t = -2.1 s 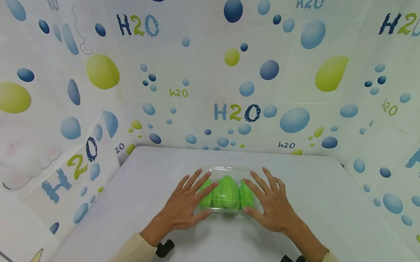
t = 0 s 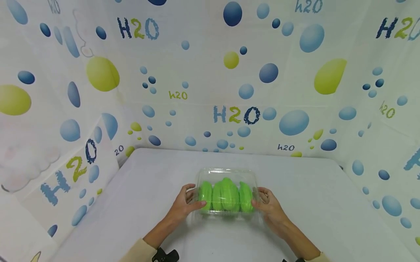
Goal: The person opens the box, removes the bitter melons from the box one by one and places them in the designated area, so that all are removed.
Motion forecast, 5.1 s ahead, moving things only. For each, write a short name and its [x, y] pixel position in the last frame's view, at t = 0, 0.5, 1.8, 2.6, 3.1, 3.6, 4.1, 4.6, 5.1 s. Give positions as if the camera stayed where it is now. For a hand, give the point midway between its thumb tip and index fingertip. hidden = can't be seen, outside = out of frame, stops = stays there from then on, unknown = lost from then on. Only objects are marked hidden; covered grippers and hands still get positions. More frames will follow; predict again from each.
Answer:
clear plastic clamshell box: [226, 192] [226, 192] [224, 192] [224, 193] [224, 188] [224, 188] [223, 190] [223, 189] [217, 193]
left hand: [195, 192] [196, 196] [196, 205] [193, 189] [192, 177] [192, 178] [191, 179] [190, 179] [185, 181]
right hand: [249, 194] [248, 200] [245, 209] [257, 183] [253, 172] [249, 164] [246, 170] [245, 175] [240, 180]

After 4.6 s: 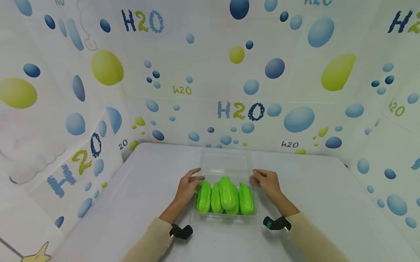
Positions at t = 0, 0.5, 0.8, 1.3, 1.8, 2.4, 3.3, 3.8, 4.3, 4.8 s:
clear plastic clamshell box: [226, 186] [220, 189] [215, 189] stops
green bitter melon: [227, 193] [227, 193] [227, 193] [227, 193] [227, 193] [211, 202] [214, 203] [210, 204] [212, 204] [218, 199]
left hand: [194, 175] [188, 176] [185, 177] stops
right hand: [249, 172] [243, 176] [244, 172] [221, 175] [206, 184] [203, 188] [204, 189] [204, 190] [205, 188] [209, 184]

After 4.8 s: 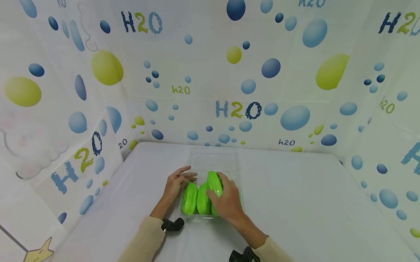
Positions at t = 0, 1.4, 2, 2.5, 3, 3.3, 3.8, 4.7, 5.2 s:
green bitter melon: [216, 186] [230, 177] [238, 175] [243, 173] [249, 173] [251, 174] [253, 177] [254, 181] [254, 183]
right hand: [207, 180] [223, 173] [231, 170] [236, 169] [242, 168] [245, 169] [247, 173] [248, 176] [248, 178]

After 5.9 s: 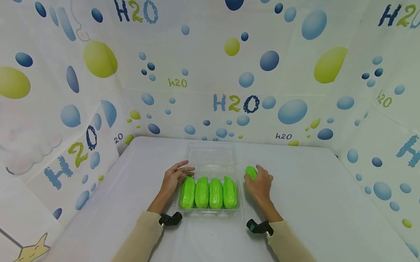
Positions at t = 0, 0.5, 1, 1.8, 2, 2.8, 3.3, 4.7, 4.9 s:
right hand: [247, 170] [244, 165] [232, 164] [211, 170] [206, 171] [197, 178] [195, 181] [191, 181] [191, 180]

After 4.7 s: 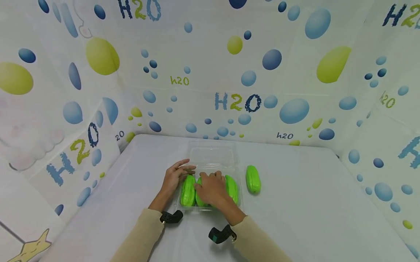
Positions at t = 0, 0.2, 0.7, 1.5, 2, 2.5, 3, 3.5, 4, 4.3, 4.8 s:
green bitter melon: [202, 191] [202, 191] [202, 189] [201, 185] [204, 180] [208, 173] [212, 173] [221, 169] [230, 166] [236, 166] [244, 165]
right hand: [193, 179] [193, 178] [195, 175] [193, 170] [195, 165] [202, 161] [205, 161] [215, 158] [224, 156] [231, 156] [238, 154]

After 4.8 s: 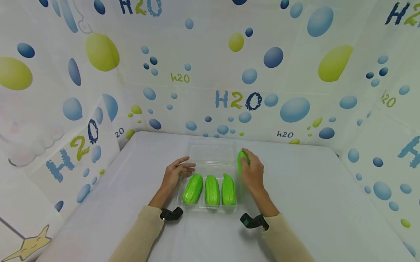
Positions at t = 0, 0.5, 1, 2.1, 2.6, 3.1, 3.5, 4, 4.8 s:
green bitter melon: [244, 163] [253, 162] [259, 163] [264, 171] stops
right hand: [238, 152] [243, 154] [250, 155] [261, 160] [262, 164] [264, 160] [259, 157] [241, 158] [212, 175]

